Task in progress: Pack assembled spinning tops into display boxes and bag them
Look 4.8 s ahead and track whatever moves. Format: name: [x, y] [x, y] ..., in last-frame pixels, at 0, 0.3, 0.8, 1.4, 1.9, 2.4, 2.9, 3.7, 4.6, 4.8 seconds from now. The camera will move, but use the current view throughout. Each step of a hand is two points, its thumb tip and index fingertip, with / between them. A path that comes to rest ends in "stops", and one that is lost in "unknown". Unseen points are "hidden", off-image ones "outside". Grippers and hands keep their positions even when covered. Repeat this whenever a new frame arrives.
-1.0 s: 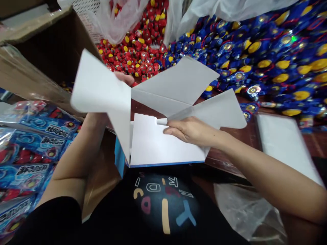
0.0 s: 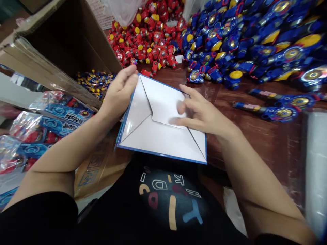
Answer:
cardboard display box: [162, 121] [157, 114] [151, 119] [169, 45] stops
light blue card insert: hidden hidden hidden [169, 99] [175, 94] [173, 103] [165, 110] [176, 105] [172, 103] [172, 103]
blue tube with yellow cap: hidden hidden hidden hidden hidden hidden hidden hidden [131, 88] [139, 85]
left hand: [144, 89]/[143, 70] [141, 125]/[142, 108] unknown
right hand: [178, 127]/[181, 118] [162, 118]/[172, 104] [198, 107]/[194, 98] [214, 115]/[217, 111] [194, 118]/[188, 111] [188, 104]/[190, 101] [177, 110]/[180, 103] [168, 93]/[174, 83] [143, 79]/[143, 68] [148, 78]/[147, 64]

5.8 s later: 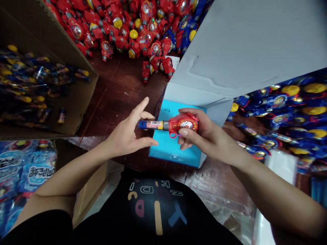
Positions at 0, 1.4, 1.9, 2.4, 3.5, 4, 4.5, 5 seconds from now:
cardboard display box: [215, 78] [113, 43] [130, 55] [135, 57] stops
red spinning top launcher: [183, 124] [107, 90] [111, 82] [118, 84] stops
red spinning top launcher: hidden hidden hidden [190, 79] [162, 130] [157, 129] [138, 112] [124, 101]
blue tube with yellow cap: hidden hidden hidden hidden [131, 140] [134, 137] [127, 110] hidden
left hand: [156, 134]/[160, 110] [111, 111]/[95, 96] [119, 86]/[92, 66] unknown
right hand: [175, 130]/[175, 113] [122, 76]/[119, 53] [163, 78]/[163, 61] [172, 93]/[194, 55] [154, 149]/[154, 117] [155, 148]/[148, 109] [139, 114]/[128, 102] [176, 18]/[176, 17]

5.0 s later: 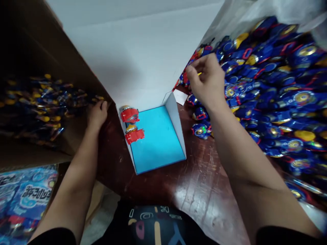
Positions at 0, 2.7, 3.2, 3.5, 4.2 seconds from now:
red spinning top launcher: hidden hidden hidden [205, 138] [193, 223]
blue tube with yellow cap: hidden hidden hidden [109, 154] [153, 206]
left hand: [105, 102]/[104, 103] [101, 98]/[99, 95] [109, 121]/[107, 116] [113, 159]/[115, 146] [163, 215]/[164, 199]
right hand: [185, 70]/[185, 67] [172, 75]/[174, 67] [173, 102]/[168, 93] [204, 142]/[204, 122] [180, 218]/[171, 207]

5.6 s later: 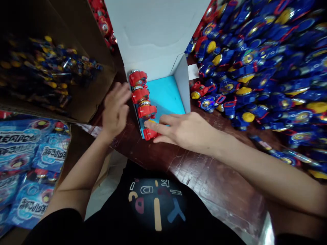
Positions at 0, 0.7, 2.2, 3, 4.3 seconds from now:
red spinning top launcher: [199, 90] [214, 72] [225, 129] [200, 126] [200, 126]
blue tube with yellow cap: hidden [87, 78] [171, 125] [184, 128] hidden
left hand: [123, 104]/[129, 89] [88, 82]/[87, 72] [169, 136]/[173, 114] [111, 85]/[105, 72] [125, 91]/[125, 76]
right hand: [153, 136]/[146, 121] [153, 112]/[145, 92] [203, 135]/[202, 113] [196, 102]/[206, 86] [308, 34]/outside

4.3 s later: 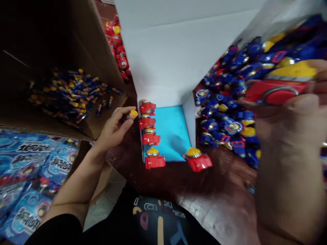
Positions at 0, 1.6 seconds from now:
red spinning top launcher: [278, 87] [215, 134]
blue tube with yellow cap: [131, 115] [189, 138]
left hand: [133, 120]/[135, 108] [205, 172]/[211, 162]
right hand: [289, 111]/[281, 70] [227, 142]/[222, 121]

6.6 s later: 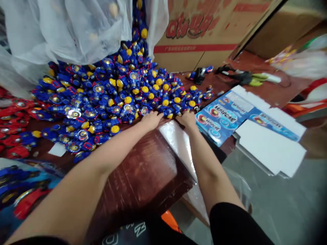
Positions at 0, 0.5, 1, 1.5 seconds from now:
blue spinning top with handle: hidden [130, 146] [68, 216] outside
pair of blue spinning tops with handles: [184, 111] [180, 117] [115, 166] outside
left hand: [156, 119]/[160, 116] [124, 159]/[124, 143] outside/[46, 219] outside
right hand: [175, 116]/[181, 113] [180, 129]/[181, 125] [115, 190]/[103, 161] outside

